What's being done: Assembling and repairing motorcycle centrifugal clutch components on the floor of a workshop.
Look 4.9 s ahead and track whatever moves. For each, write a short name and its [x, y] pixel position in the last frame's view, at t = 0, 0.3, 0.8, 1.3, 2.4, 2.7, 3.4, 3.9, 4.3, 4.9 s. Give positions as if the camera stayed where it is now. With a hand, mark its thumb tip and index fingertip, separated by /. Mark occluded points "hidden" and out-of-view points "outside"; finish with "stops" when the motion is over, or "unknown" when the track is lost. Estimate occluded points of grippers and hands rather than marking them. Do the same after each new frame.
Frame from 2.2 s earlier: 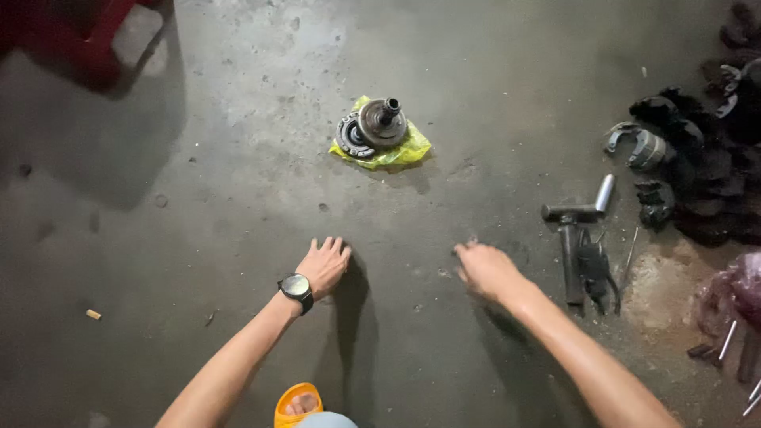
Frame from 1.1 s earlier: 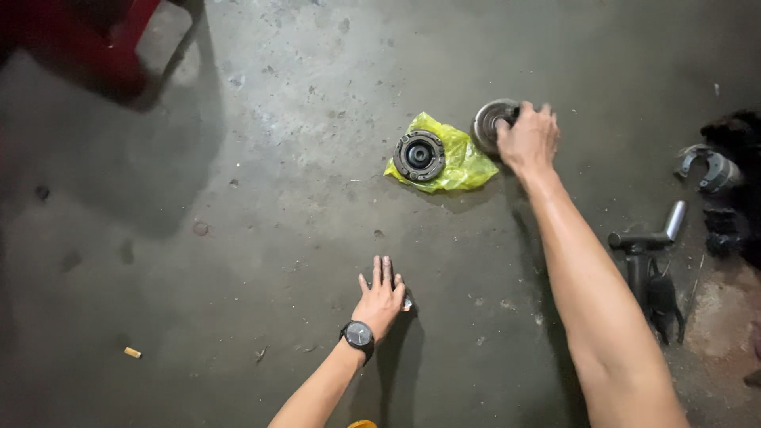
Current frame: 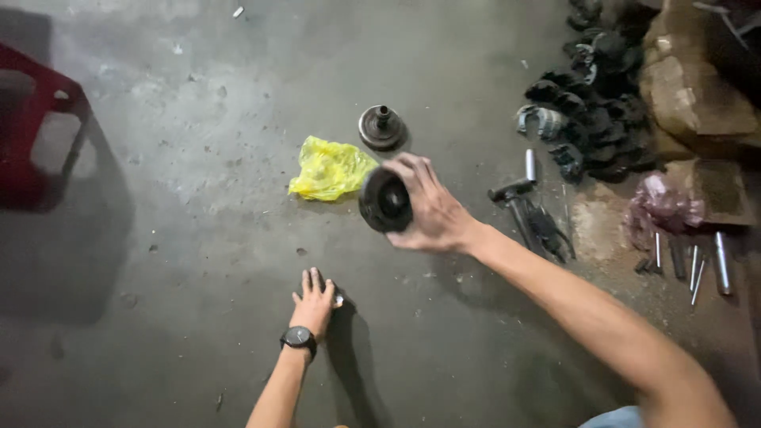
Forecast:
round centrifugal clutch assembly: [386, 200] [494, 272] [419, 310] [413, 298] [419, 283] [418, 282] [433, 291] [426, 288] [428, 292] [428, 281]
black-handled pick tool: [541, 224] [541, 224] [541, 224] [507, 192] [449, 289] [446, 286] [453, 281] [466, 273] [451, 280] [464, 273]
left hand: [337, 305]/[328, 280] [331, 303]/[343, 267] [376, 283]/[379, 246] [384, 291]/[386, 264] [424, 311]/[403, 261] [427, 310]/[401, 262] [429, 275]/[430, 269] [418, 280]/[422, 270] [424, 283]/[421, 275] [442, 297]/[408, 252]
right hand: [390, 234]/[390, 160] [491, 311]/[507, 243] [430, 331]/[417, 275] [503, 208]/[517, 188] [443, 285]/[435, 270] [440, 283]/[433, 267] [443, 276]/[439, 273] [455, 270]/[452, 268] [448, 280]/[450, 274] [456, 272]/[458, 260]

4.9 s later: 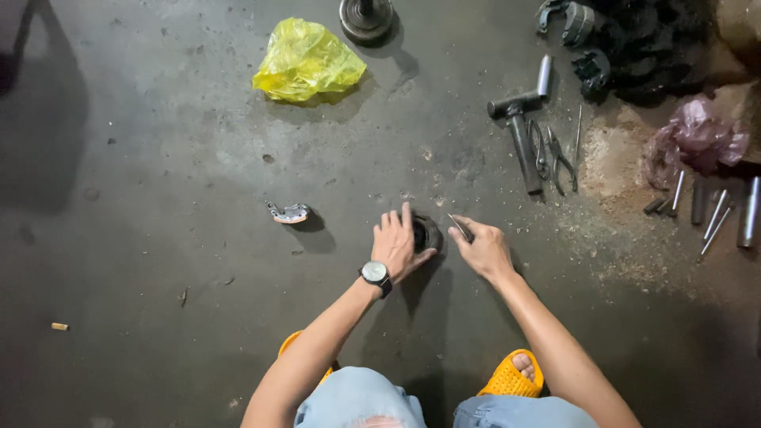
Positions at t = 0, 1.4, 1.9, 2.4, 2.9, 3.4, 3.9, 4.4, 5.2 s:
round centrifugal clutch assembly: [420, 235] [429, 244] [423, 238] [423, 237] [421, 238] [426, 243] [434, 241] [427, 242] [418, 222]
black-handled pick tool: [464, 231] [445, 231] [467, 236] [448, 238] [445, 238] [447, 236] [453, 239] [483, 235] [507, 259]
slip-joint pliers: [537, 147] [537, 147] [537, 147] [537, 147] [537, 147] [537, 147] [537, 147] [537, 147] [594, 172]
left hand: [433, 254]/[403, 201] [420, 225]/[418, 222] [416, 264]/[434, 213] [427, 266]/[403, 216] [424, 239]/[409, 211] [423, 222]/[426, 218] [431, 222]/[434, 218] [431, 268]/[424, 212] [416, 250]/[399, 207]
right hand: [452, 230]/[456, 217] [437, 234]/[436, 229] [459, 224]/[454, 222] [445, 241]/[442, 227] [440, 240]/[437, 225] [454, 247]/[438, 227] [447, 230]/[446, 233] [480, 228]/[489, 220] [595, 175]/[603, 172]

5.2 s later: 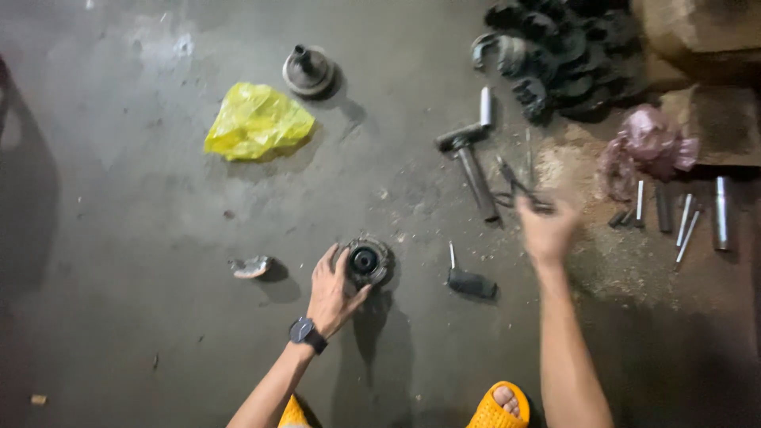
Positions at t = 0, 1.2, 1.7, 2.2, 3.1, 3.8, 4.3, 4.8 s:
slip-joint pliers: [523, 195] [414, 292] [395, 290] [391, 288] [431, 278] [410, 295] [402, 289] [399, 292]
left hand: [367, 289]/[345, 248] [366, 289]/[350, 238] [364, 290]/[352, 239] [372, 268]/[365, 262] [376, 278]/[343, 239] [376, 292]/[364, 237] [375, 292]/[366, 238] [385, 266]/[377, 259]
right hand: [524, 198]/[532, 195] [414, 305]/[410, 304] [388, 301]/[403, 311] [384, 303]/[391, 295] [417, 289]/[414, 286] [407, 304]/[420, 313] [399, 298]/[409, 305] [390, 305]/[400, 299]

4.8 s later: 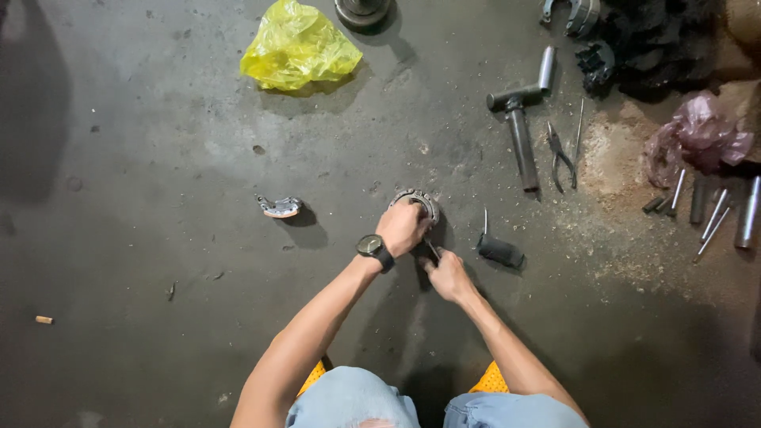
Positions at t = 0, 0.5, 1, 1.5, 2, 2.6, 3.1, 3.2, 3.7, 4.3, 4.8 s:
slip-joint pliers: [432, 250] [428, 255] [500, 232] [447, 255] [433, 243] [435, 249] [432, 245] [432, 246] [475, 195] [483, 199] [483, 199]
left hand: [427, 221]/[418, 213] [387, 188]/[381, 188] [430, 233]/[402, 184] [419, 243]/[413, 185] [417, 246]/[410, 189] [426, 221]/[420, 221] [404, 199]/[397, 200] [382, 186]/[377, 187] [370, 188]/[362, 188] [393, 227]/[386, 217] [389, 217]/[387, 218]
right hand: [424, 260]/[433, 257] [426, 264]/[437, 275] [482, 234]/[481, 233] [445, 262]/[457, 276] [429, 252]/[438, 254] [431, 257]/[435, 250] [429, 252]/[436, 254] [432, 256]/[441, 266] [472, 218]/[485, 197] [431, 228]/[431, 232] [435, 222]/[436, 223]

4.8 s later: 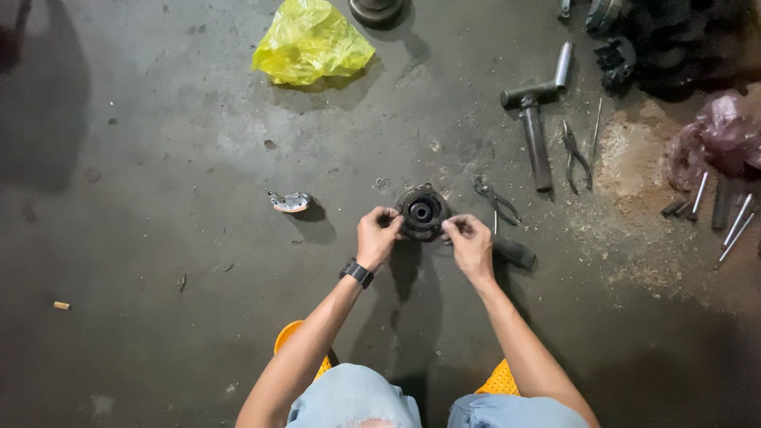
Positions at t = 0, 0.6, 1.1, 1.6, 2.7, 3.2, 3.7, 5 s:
round centrifugal clutch assembly: [422, 212] [422, 212] [422, 212] [426, 229] [422, 231] [421, 232] [421, 232] [419, 226]
steel hammer: [534, 131] [534, 131] [533, 123] [503, 217] [473, 245] [471, 246] [469, 246] [444, 239]
thin retaining ring with three eyelets: [421, 219] [384, 184] stops
dark plain ring washer: hidden hidden hidden hidden hidden [414, 215] [378, 173] [378, 169]
left hand: [400, 217]/[397, 218] [361, 191]/[358, 190] [406, 245]/[391, 204] [434, 258]/[413, 203] [427, 263]/[417, 204] [410, 214]/[412, 206] [361, 167]/[360, 161] [427, 258]/[407, 200]
right hand: [446, 224]/[447, 225] [460, 229]/[457, 229] [531, 160]/[558, 135] [491, 250]/[502, 226] [471, 270]/[482, 239] [469, 268]/[480, 243] [465, 268]/[478, 240] [447, 261]/[454, 228]

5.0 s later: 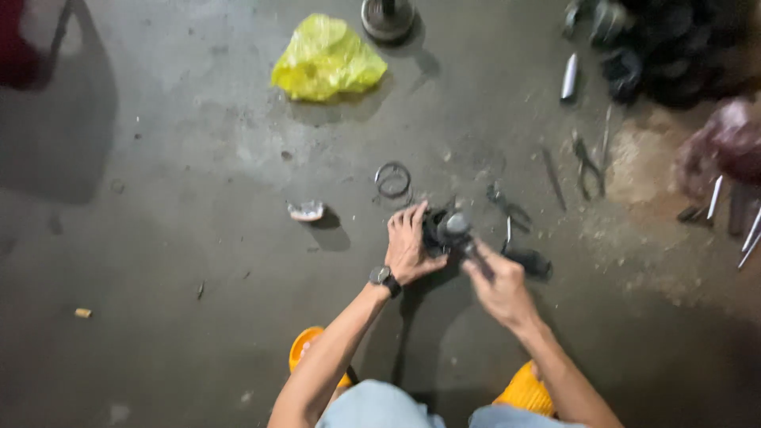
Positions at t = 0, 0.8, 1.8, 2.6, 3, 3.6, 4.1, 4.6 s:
steel hammer: [465, 241] [488, 271] [460, 253] [496, 247] [479, 251] [522, 199] [527, 162] [527, 162]
flat ring plate with tabs: hidden [451, 198] [394, 173] stops
left hand: [445, 263]/[424, 206] [441, 190]/[433, 191] [444, 261]/[422, 202] [421, 262]/[454, 207] [446, 262]/[433, 207] [442, 250]/[419, 200] [410, 224]/[403, 201] [410, 218]/[414, 206]
right hand: [467, 264]/[472, 232] [483, 288]/[494, 265] [459, 270]/[466, 242] [487, 270]/[494, 244] [478, 275]/[486, 247] [517, 217]/[532, 192] [481, 204]/[484, 189] [468, 241]/[467, 230]

